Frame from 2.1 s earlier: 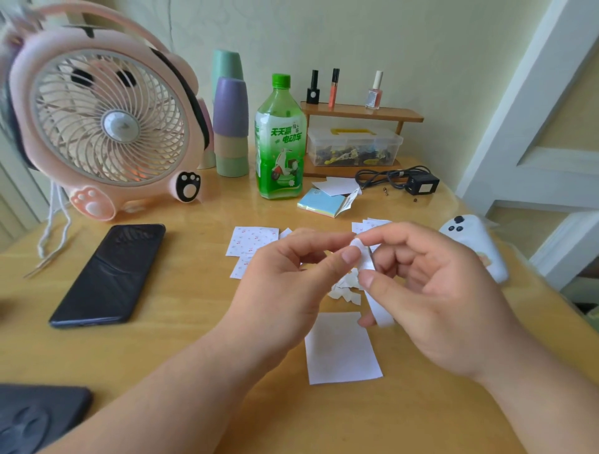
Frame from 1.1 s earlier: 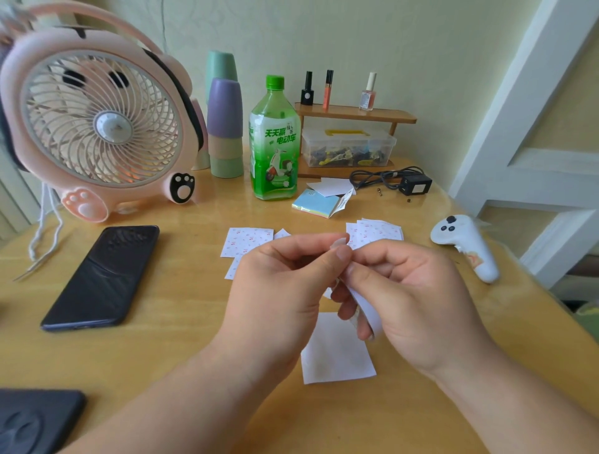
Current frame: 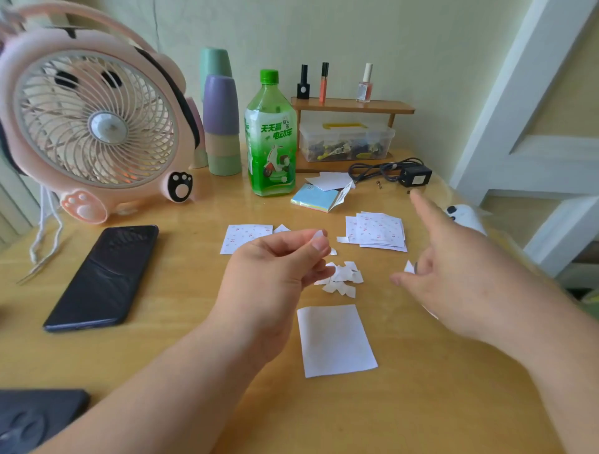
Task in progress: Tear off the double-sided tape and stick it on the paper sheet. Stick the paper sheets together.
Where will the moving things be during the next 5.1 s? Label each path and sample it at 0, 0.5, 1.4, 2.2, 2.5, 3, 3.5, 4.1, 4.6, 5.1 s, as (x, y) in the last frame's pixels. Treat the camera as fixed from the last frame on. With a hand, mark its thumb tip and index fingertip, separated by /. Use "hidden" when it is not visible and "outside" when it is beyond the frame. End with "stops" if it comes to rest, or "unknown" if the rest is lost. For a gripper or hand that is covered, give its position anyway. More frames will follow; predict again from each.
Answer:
white double-sided tape roll: (421, 295) (455, 349) stops
small piece of double-sided tape: (323, 233) (342, 235) (367, 245) hidden hidden hidden hidden hidden (322, 236) (340, 232)
white paper sheet: (335, 340) (335, 340) (335, 340) (342, 346) (345, 354) (345, 354) (341, 358) (372, 295) (370, 273) (379, 271)
left hand: (326, 239)/(331, 244) (336, 287)/(349, 236) (347, 309)/(373, 244) (338, 319)/(347, 257) (329, 317)/(344, 253) (334, 319)/(349, 258) (336, 310)/(342, 271) (338, 296)/(339, 255) (345, 272)/(330, 240) (320, 273)/(346, 230)
right hand: (390, 269)/(404, 187) (362, 252)/(374, 271) (367, 250)/(369, 269) (364, 266)/(361, 258) (341, 328)/(331, 266) (341, 324)/(325, 265) (346, 317)/(323, 278) (352, 267)/(364, 222) (351, 277)/(348, 268) (368, 259)/(370, 260)

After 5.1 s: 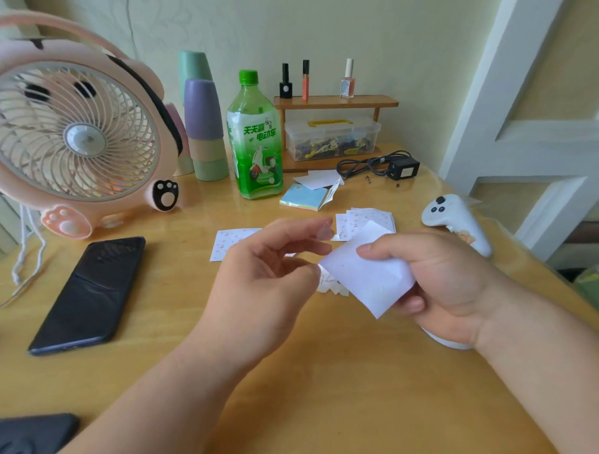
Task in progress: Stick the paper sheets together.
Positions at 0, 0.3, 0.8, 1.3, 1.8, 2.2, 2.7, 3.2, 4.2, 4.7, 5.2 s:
small piece of double-sided tape: (326, 231) (336, 239) (338, 246) (338, 254) hidden hidden hidden hidden hidden hidden hidden
white paper sheet: (369, 269) (372, 270) (371, 272) (377, 275) (357, 253) (310, 224) (366, 223) (372, 204) (319, 265) (336, 302) (339, 317)
cherry-patterned paper sheet: (232, 242) (232, 242) (232, 242) (232, 242) (232, 242) (232, 242) (232, 242) (232, 242) (232, 242) (232, 242) (245, 241)
left hand: (308, 274)/(332, 229) (321, 278)/(348, 237) (333, 267)/(345, 244) (339, 268)/(349, 253) (329, 251)/(341, 253) (317, 259)/(328, 166) (323, 268)/(348, 172) (326, 259)/(249, 164) (311, 263)/(286, 219) (324, 282)/(319, 243) (236, 242)/(230, 220)
right hand: (357, 256)/(360, 258) (357, 258)/(352, 257) (362, 262)/(337, 254) (360, 269)/(351, 269) (373, 216)/(345, 229) (379, 195)/(350, 189) (345, 235)/(366, 185) (353, 231)/(383, 182) (333, 282)/(331, 198) (348, 291)/(335, 211) (349, 308)/(312, 244)

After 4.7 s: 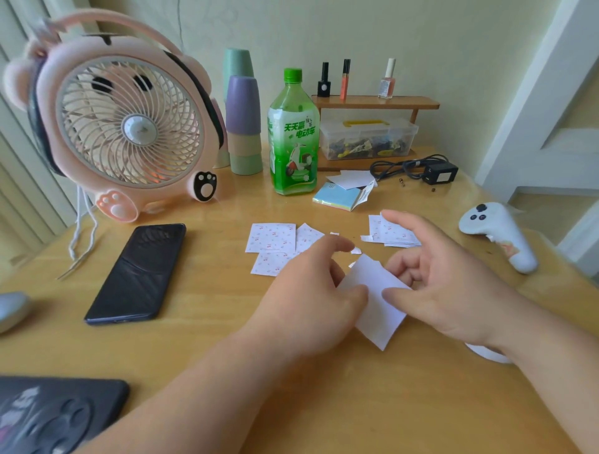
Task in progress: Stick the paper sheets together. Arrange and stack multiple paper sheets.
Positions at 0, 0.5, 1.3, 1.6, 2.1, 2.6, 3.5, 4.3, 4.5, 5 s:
white paper sheet: (373, 301) (376, 316) (378, 316) (369, 316) (364, 329) (364, 329) (364, 307) (357, 286) (360, 279) (361, 323)
cherry-patterned paper sheet: (271, 237) (282, 234) (273, 232) (265, 203) (363, 199) (424, 234) (414, 267) (407, 278) (414, 267) (415, 304)
left hand: (361, 281)/(358, 242) (272, 235)/(267, 213) (270, 231)/(260, 219) (240, 194)/(244, 187) (353, 234)/(338, 230) (370, 290)/(354, 246) (354, 296)/(340, 285) (351, 284)/(351, 278) (353, 301)/(351, 274) (358, 284)/(364, 288)
right hand: (384, 292)/(376, 211) (384, 309)/(351, 243) (384, 306)/(349, 246) (374, 298)/(346, 252) (393, 265)/(372, 230) (412, 227)/(410, 220) (402, 265)/(373, 248) (400, 265)/(399, 265) (407, 259)/(405, 255) (403, 294)/(408, 295)

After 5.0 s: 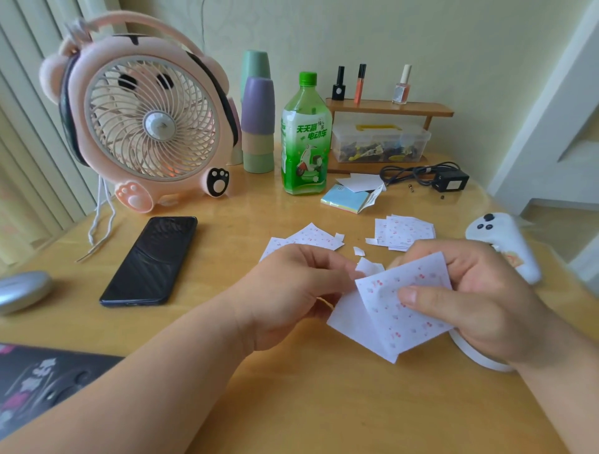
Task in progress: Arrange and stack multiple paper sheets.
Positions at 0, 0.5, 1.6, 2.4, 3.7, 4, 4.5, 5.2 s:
white paper sheet: (358, 320) (357, 303) (343, 229) (331, 260) (371, 248) (370, 250) (361, 302) (364, 306)
cherry-patterned paper sheet: (407, 303) (406, 288) (375, 273) (392, 282) (395, 291) (397, 295) (404, 297) (410, 300)
left hand: (357, 283)/(364, 288) (333, 284)/(340, 278) (328, 252)/(335, 230) (356, 256)/(360, 257) (352, 265)/(360, 257) (360, 271)/(371, 257) (366, 277)/(384, 254) (367, 275)/(387, 251)
right hand: (399, 295)/(404, 296) (393, 273)/(359, 265) (387, 265)/(363, 242) (394, 268)/(360, 253) (385, 265)/(377, 261) (377, 276)/(368, 267) (390, 269)/(368, 260) (387, 273)/(371, 263)

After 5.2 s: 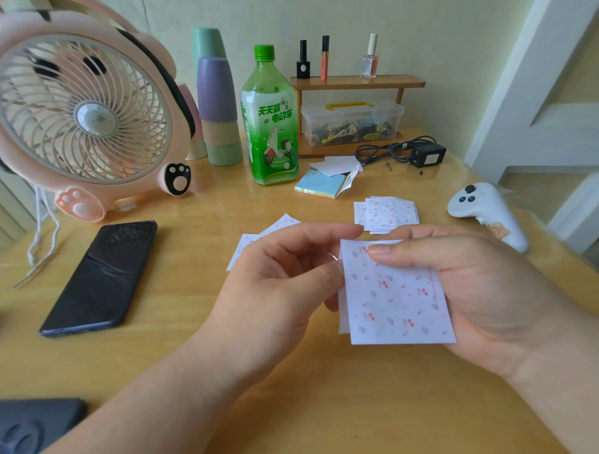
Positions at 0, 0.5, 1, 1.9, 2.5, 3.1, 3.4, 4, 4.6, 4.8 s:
white paper sheet: (343, 307) (344, 309) (347, 310) (336, 302) (322, 295) (333, 296) (332, 298) (334, 302) (338, 314) (343, 321)
cherry-patterned paper sheet: (396, 292) (399, 295) (400, 296) (394, 293) (377, 293) (389, 288) (387, 288) (390, 289) (393, 291) (396, 291)
left hand: (345, 269)/(366, 239) (348, 276)/(368, 246) (341, 261)/(362, 239) (341, 251)/(348, 239) (329, 234)/(335, 226) (336, 236)/(342, 229) (340, 237)/(344, 227) (337, 240)/(358, 224) (336, 278)/(360, 237) (340, 288)/(362, 234)
right hand: (367, 264)/(351, 252) (373, 267)/(363, 258) (369, 268)/(370, 265) (362, 277)/(366, 266) (361, 270)/(360, 259) (371, 255)/(363, 246) (370, 259)/(360, 250) (373, 254)/(366, 254) (373, 262)/(367, 255) (368, 265)/(364, 253)

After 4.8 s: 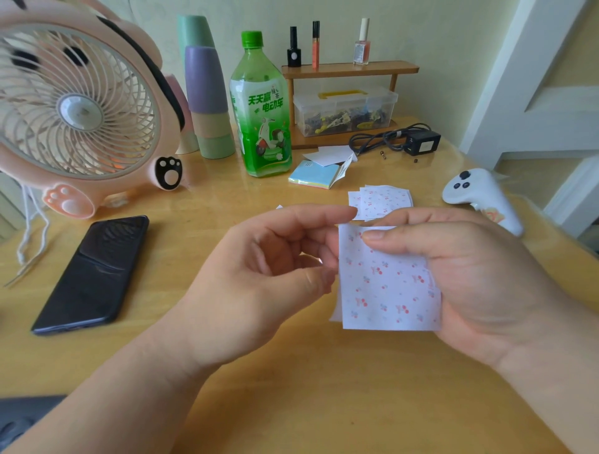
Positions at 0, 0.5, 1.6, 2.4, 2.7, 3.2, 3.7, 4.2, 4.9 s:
white paper sheet: (337, 309) (342, 308) (333, 255) (333, 279) (332, 282) (334, 284) hidden hidden (378, 302)
cherry-patterned paper sheet: (389, 278) (390, 275) (394, 260) (385, 273) (385, 274) (386, 273) (384, 276) (383, 279) (359, 254)
left hand: (333, 276)/(354, 221) (336, 285)/(357, 210) (323, 253)/(335, 213) (334, 256)/(346, 213) (331, 254)/(346, 216) (333, 257)/(348, 218) (346, 233)/(352, 224) (332, 236)/(342, 233) (311, 229)/(324, 220)
right hand: (360, 252)/(358, 241) (374, 250)/(360, 246) (370, 237)/(370, 213) (370, 245)/(349, 235) (362, 251)/(350, 236) (361, 258)/(353, 239) (361, 262)/(353, 242) (360, 250)/(350, 243) (411, 235)/(342, 226)

